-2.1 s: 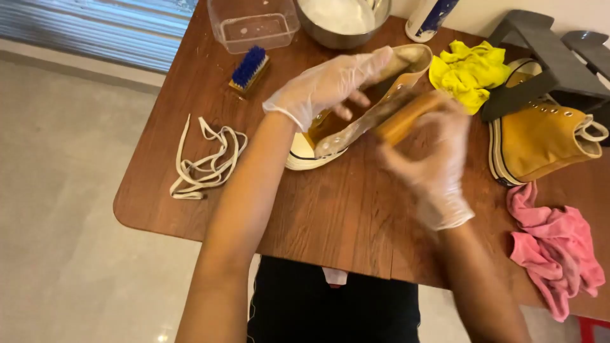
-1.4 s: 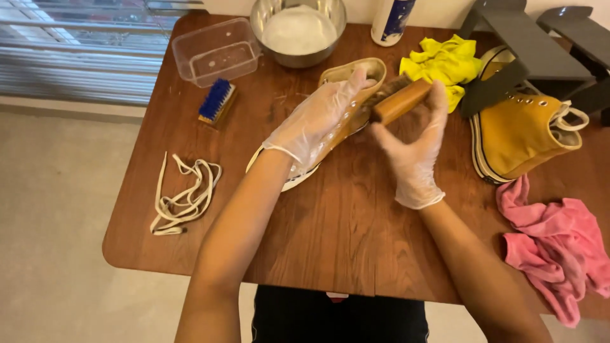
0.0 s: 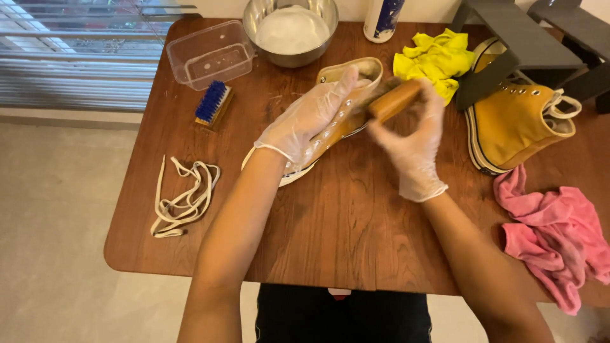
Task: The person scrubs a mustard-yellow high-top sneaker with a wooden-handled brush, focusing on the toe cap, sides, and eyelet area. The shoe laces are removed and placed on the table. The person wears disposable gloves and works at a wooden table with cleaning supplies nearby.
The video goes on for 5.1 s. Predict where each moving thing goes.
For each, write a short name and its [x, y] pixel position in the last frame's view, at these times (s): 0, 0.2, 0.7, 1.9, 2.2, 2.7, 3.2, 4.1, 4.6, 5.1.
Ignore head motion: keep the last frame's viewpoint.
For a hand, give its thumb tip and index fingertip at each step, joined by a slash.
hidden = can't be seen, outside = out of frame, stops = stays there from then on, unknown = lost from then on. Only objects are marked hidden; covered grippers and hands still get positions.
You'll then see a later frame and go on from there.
wooden brush with brown bristles: [393, 99] [385, 97] [368, 110] [378, 106] [374, 106] [396, 95] [357, 126] [361, 119] [367, 113] [388, 99]
left hand: [355, 65]/[377, 87] [353, 62]/[383, 78] [349, 65]/[371, 80] [350, 67]/[370, 75] [348, 68]/[381, 80] [348, 63]/[379, 90] [345, 65]/[363, 85] [353, 69]/[358, 82] [346, 78]/[371, 77] [346, 75]/[365, 81]
right hand: [372, 121]/[418, 80] [363, 122]/[412, 77] [348, 138]/[394, 89] [360, 132]/[402, 85] [355, 134]/[401, 87] [375, 116]/[423, 81] [341, 154]/[375, 102] [344, 143]/[383, 98] [344, 137]/[395, 89] [360, 123]/[420, 83]

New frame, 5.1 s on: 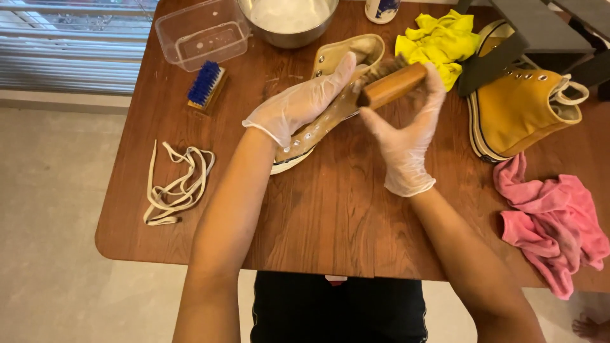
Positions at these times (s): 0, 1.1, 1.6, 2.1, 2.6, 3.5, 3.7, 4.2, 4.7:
unlaced mustard-yellow high-top sneaker: [319, 105] [323, 102] [327, 103] [329, 108] [335, 129] [334, 120] [326, 114] [317, 107] [312, 106]
wooden brush with brown bristles: [392, 84] [411, 84] [378, 104] [394, 107] [433, 98] [415, 121] [404, 118] [391, 122] [369, 164]
left hand: [351, 55]/[368, 64] [376, 63]/[380, 71] [374, 60]/[387, 69] [377, 59]/[379, 95] [356, 54]/[360, 119] [396, 84]/[374, 120] [395, 79]/[375, 95] [396, 81]/[369, 102] [385, 85]/[365, 104]
right hand: [362, 108]/[426, 66] [387, 103]/[446, 64] [364, 133]/[396, 75] [382, 147]/[414, 75] [424, 127]/[460, 66] [406, 156]/[432, 93] [390, 159]/[423, 90] [370, 153]/[415, 94] [361, 207]/[384, 132]

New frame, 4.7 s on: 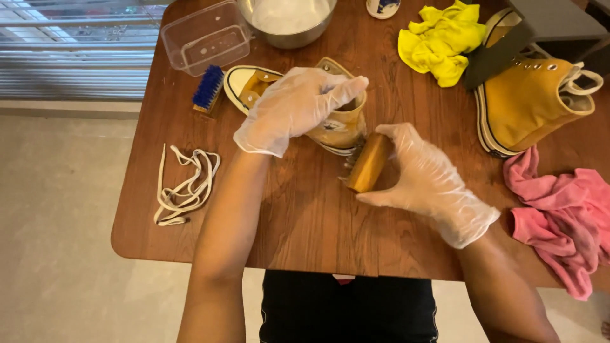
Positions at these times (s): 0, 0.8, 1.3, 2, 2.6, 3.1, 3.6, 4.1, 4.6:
unlaced mustard-yellow high-top sneaker: [305, 107] [295, 100] [303, 109] [304, 111] [308, 138] [304, 139] [339, 122] [347, 114] [348, 103]
wooden brush with brown bristles: [366, 162] [389, 118] [380, 121] [385, 116] [408, 113] [413, 113] [404, 119] [366, 133] [390, 106]
left hand: [373, 83]/[358, 102] [371, 80]/[366, 84] [368, 71]/[347, 107] [365, 77]/[337, 115] [370, 153]/[336, 164] [259, 111]/[281, 129] [280, 89]/[301, 82] [346, 134]/[325, 134] [353, 109]/[347, 116]
right hand: [359, 205]/[380, 129] [366, 142]/[417, 95] [364, 165]/[400, 87] [366, 160]/[409, 83] [400, 149]/[431, 80] [410, 142]/[435, 81] [400, 147]/[420, 90] [363, 163]/[383, 100] [369, 143]/[417, 83]

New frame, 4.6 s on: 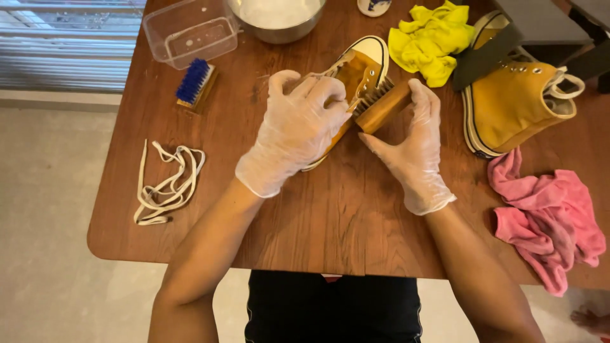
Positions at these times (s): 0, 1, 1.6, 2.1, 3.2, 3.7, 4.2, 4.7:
unlaced mustard-yellow high-top sneaker: [338, 101] [334, 103] [331, 103] [330, 103] [325, 106] stops
wooden brush with brown bristles: [380, 105] [330, 140] [347, 119] [347, 111] [336, 123] [347, 102] [340, 108] [319, 134]
left hand: [343, 107]/[337, 114] [319, 106]/[319, 103] [307, 104]/[314, 104] [306, 100]/[314, 104] [303, 88]/[311, 125] [298, 97]/[324, 95] [300, 96]/[330, 89] [300, 97]/[331, 89]
right hand: [359, 142]/[407, 82] [316, 185]/[350, 103] [329, 158]/[367, 89] [323, 154]/[371, 83] [321, 167]/[354, 92] [325, 147]/[377, 78] [323, 158]/[367, 79] [312, 176]/[340, 93]

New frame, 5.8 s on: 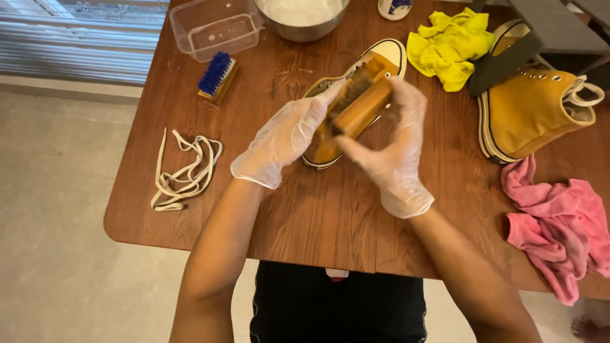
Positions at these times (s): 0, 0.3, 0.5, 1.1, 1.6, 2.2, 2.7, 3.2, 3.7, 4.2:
wooden brush with brown bristles: [361, 106] [378, 98] [369, 108] [348, 125] [361, 119] [378, 113] [390, 107] [398, 105] stops
left hand: [323, 93]/[351, 77] [303, 99]/[343, 60] [310, 101]/[319, 109] [311, 119]/[342, 117] [317, 134]/[349, 117] [345, 149]/[337, 123] [349, 144]/[339, 117] [344, 137]/[347, 118] [343, 137]/[345, 128] [340, 136]/[339, 123]
right hand: [328, 148]/[388, 78] [353, 130]/[404, 75] [350, 135]/[399, 80] [335, 152]/[378, 90] [345, 149]/[387, 89] [358, 154]/[406, 84] [367, 143]/[422, 78] [376, 136]/[428, 77] stops

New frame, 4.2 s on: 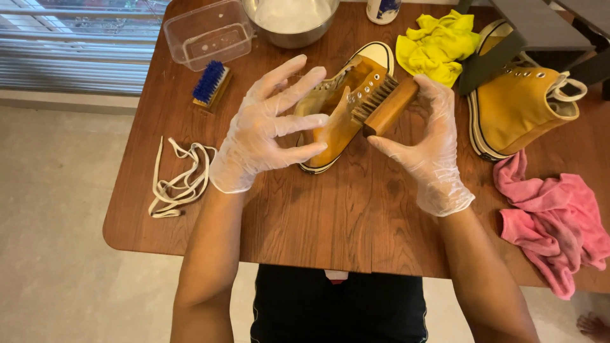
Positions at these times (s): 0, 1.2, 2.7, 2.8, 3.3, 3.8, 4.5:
wooden brush with brown bristles: [388, 105] [392, 107] [350, 122] [349, 119] [338, 135] [362, 115] [356, 126]
left hand: [329, 137]/[326, 125] [305, 169]/[339, 168] [371, 72]/[335, 119] [372, 77]/[335, 118] [372, 97]/[338, 113] [363, 79]/[334, 118] [346, 91]/[344, 105]
right hand: [369, 136]/[416, 78] [373, 138]/[418, 79] [332, 158]/[373, 94] [331, 156]/[372, 91] [332, 164]/[358, 99] [346, 154]/[382, 86] [341, 166]/[371, 93]

